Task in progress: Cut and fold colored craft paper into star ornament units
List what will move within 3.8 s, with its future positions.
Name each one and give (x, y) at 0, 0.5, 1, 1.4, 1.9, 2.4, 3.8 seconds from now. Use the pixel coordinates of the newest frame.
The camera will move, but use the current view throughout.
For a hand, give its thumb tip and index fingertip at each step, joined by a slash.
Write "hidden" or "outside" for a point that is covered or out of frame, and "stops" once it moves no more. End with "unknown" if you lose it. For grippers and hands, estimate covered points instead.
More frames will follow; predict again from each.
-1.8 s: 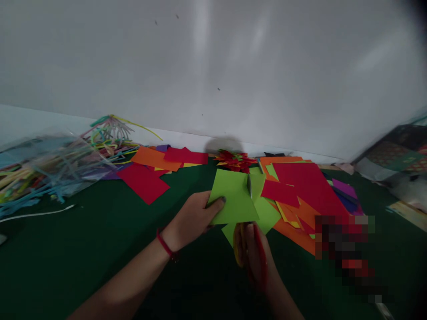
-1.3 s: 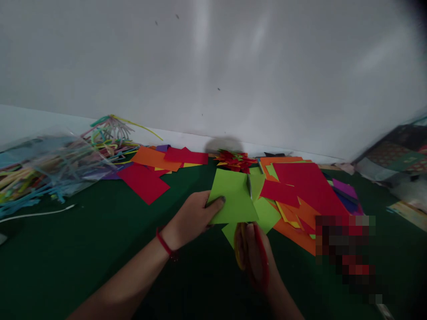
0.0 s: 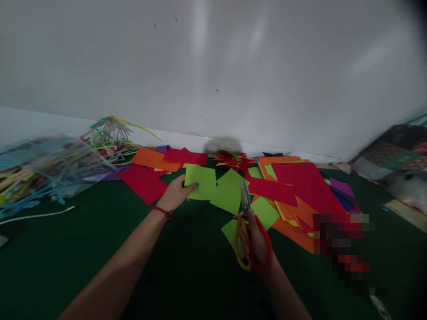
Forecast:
scissors with red and yellow handles: (248, 222) (267, 218) (269, 217) (265, 218) (266, 217) (264, 217) (258, 219)
green paper square: (201, 182) (237, 173) (241, 181) (241, 185) (241, 185) (241, 185) hidden
green rectangular paper sheet: (226, 196) (226, 196) (226, 196) (236, 202) (231, 197) (232, 188) (242, 207)
left hand: (199, 184)/(198, 181) (233, 175)/(213, 162) (234, 184)/(231, 183) (224, 195)/(213, 187) (220, 190)/(216, 186) (212, 180)/(210, 189) (215, 206)/(212, 202)
right hand: (251, 212)/(236, 219) (274, 205)/(254, 211) (276, 206)/(255, 210) (274, 208)/(253, 213) (274, 207)/(254, 212) (256, 210)/(252, 223) (241, 216)/(245, 220)

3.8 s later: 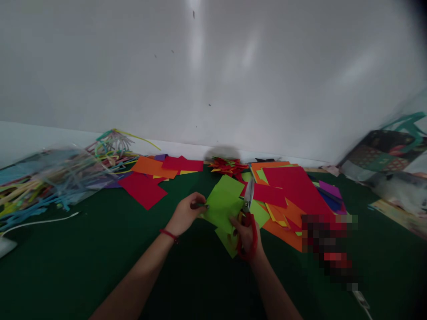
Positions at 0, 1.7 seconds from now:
green rectangular paper sheet: (224, 204) (212, 218)
left hand: (207, 208)/(205, 204) (208, 208)/(213, 196)

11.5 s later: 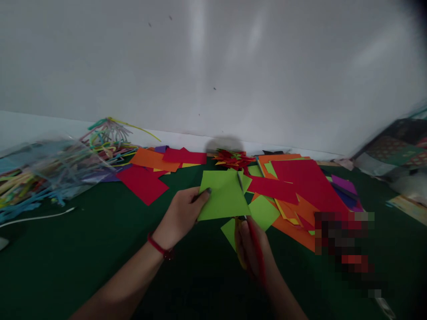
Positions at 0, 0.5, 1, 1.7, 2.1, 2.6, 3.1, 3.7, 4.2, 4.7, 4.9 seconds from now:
scissors with red and yellow handles: hidden hidden (255, 214) (285, 215) (284, 216) (282, 220) stops
green rectangular paper sheet: (222, 195) (222, 195) (213, 190) (244, 207) (243, 206) (229, 207) (222, 211) stops
green rectangular paper piece: hidden hidden (257, 213) (257, 213) (257, 213) hidden hidden hidden hidden hidden (228, 207)
left hand: (212, 192)/(204, 209) (213, 193)/(204, 209) (209, 188)/(205, 200) (236, 206)/(230, 187) (236, 205)/(229, 195) (220, 204)/(219, 199) (213, 217)/(221, 198) (214, 215)/(216, 202) (211, 212)/(213, 210) (210, 212)/(213, 210) (210, 211)/(210, 209)

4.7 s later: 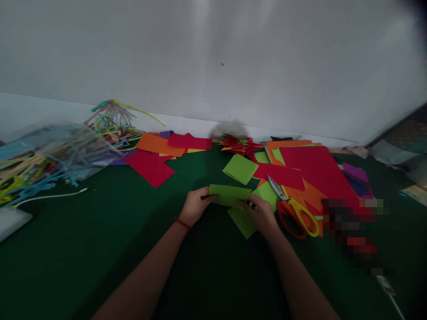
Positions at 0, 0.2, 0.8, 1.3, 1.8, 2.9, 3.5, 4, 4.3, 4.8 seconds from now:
green rectangular paper sheet: (230, 196) (230, 195) (223, 191) (223, 202) (226, 207) stops
green rectangular paper piece: hidden (234, 191) (254, 189) (251, 187) stops
left hand: (217, 195)/(219, 193) (217, 194)/(216, 193) (211, 191)/(210, 193) (214, 201)/(215, 201) (224, 217)/(224, 217) (216, 207)/(221, 202) (215, 208)/(224, 198) (216, 207)/(224, 197) (217, 207)/(223, 198) (218, 210)/(227, 202)
right hand: (241, 201)/(238, 199) (243, 200)/(241, 200) (270, 190)/(275, 180) (240, 212)/(237, 212) (237, 214)/(237, 214) (234, 203)/(235, 206) stops

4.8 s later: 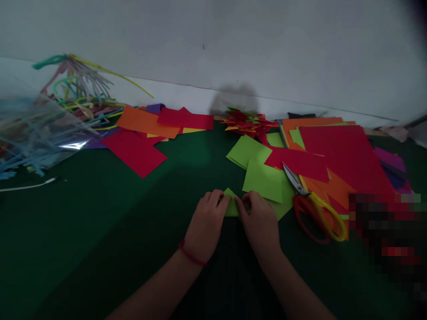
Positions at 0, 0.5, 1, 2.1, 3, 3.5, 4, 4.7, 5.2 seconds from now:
green rectangular paper sheet: (232, 204) (232, 205) (232, 205) (236, 206) (232, 207) (237, 208) (243, 185) (234, 187) (230, 189)
left hand: (220, 207)/(232, 197) (222, 208)/(232, 196) (223, 209)/(232, 197) (215, 214)/(229, 199) (221, 214)/(228, 204) (217, 214)/(229, 200) (221, 195)/(205, 171) (213, 188)/(217, 185) (228, 199)/(230, 195)
right hand: (239, 198)/(243, 205) (240, 198)/(243, 204) (239, 198)/(243, 204) (257, 218)/(249, 205) (246, 216)/(242, 214) (257, 203)/(256, 198) (259, 193)/(262, 192) (247, 201)/(249, 199) (246, 206)/(247, 204)

